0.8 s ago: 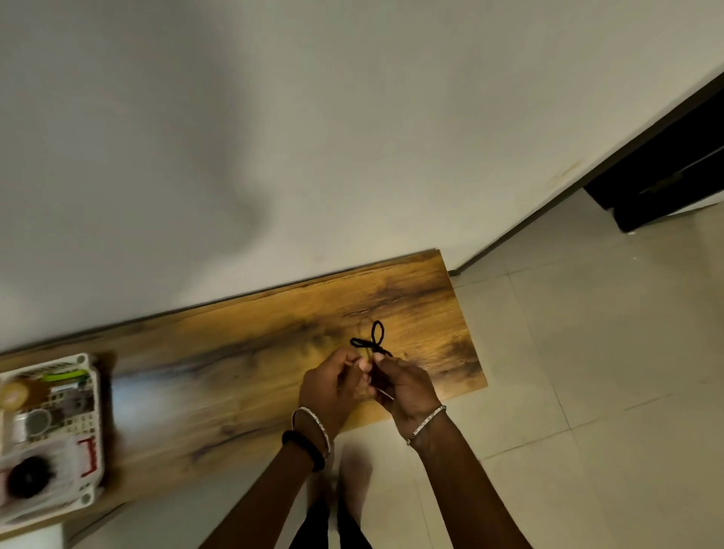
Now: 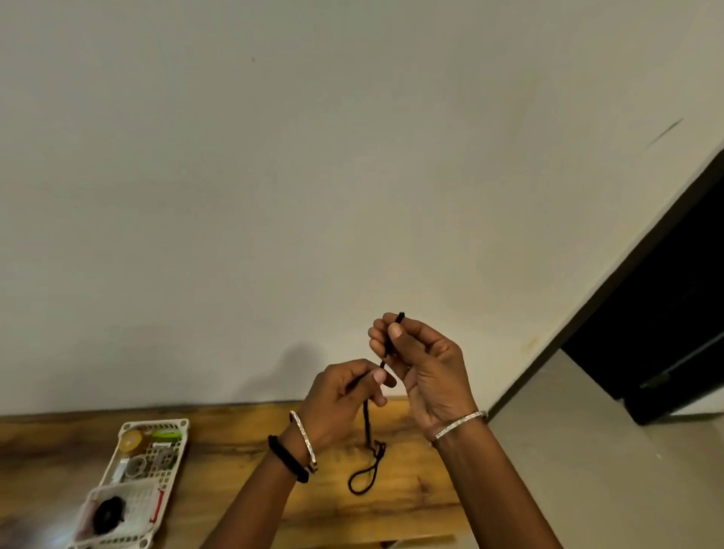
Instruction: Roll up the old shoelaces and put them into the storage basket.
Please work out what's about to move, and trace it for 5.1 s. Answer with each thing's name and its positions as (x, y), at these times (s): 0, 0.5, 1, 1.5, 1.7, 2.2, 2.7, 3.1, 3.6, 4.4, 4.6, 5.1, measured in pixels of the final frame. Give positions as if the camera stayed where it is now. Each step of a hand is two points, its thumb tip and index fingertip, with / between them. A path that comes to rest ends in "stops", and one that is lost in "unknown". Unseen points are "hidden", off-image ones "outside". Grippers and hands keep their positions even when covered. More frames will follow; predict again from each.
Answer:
black shoelace: (378, 391) (277, 302) (291, 253) (265, 288) (271, 269) (281, 279) (286, 247) (217, 316) (230, 275) (278, 300) (275, 332) (275, 315)
left hand: (384, 370)/(393, 384) (272, 257)/(283, 298) (277, 288)/(300, 301) (236, 248)/(249, 291) (240, 250)/(252, 292) (255, 275)/(265, 326) (271, 300)/(278, 348) (174, 263)/(193, 319) (231, 296)/(243, 348) (248, 294)/(254, 341) (239, 295)/(252, 341) (266, 329)/(276, 369)
right hand: (393, 331)/(384, 320) (328, 301)/(307, 288) (311, 222)/(291, 217) (286, 288)/(269, 296) (285, 261)/(257, 282) (292, 281)/(276, 285) (292, 233)/(256, 227) (238, 314)/(217, 327) (246, 284)/(224, 270) (286, 315)/(271, 301) (278, 334)/(262, 348) (269, 337)/(254, 316)

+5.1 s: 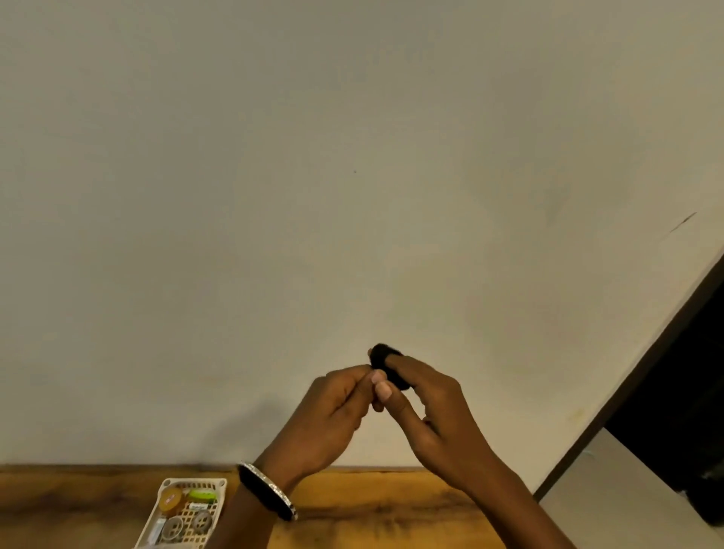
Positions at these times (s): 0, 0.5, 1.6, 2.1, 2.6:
black shoelace: (386, 361) (343, 436) outside outside outside
left hand: (382, 372)/(385, 408) (322, 409)/(331, 434) (144, 546)/(150, 543) outside outside
right hand: (381, 380)/(367, 362) (346, 417)/(330, 435) (161, 541)/outside outside outside

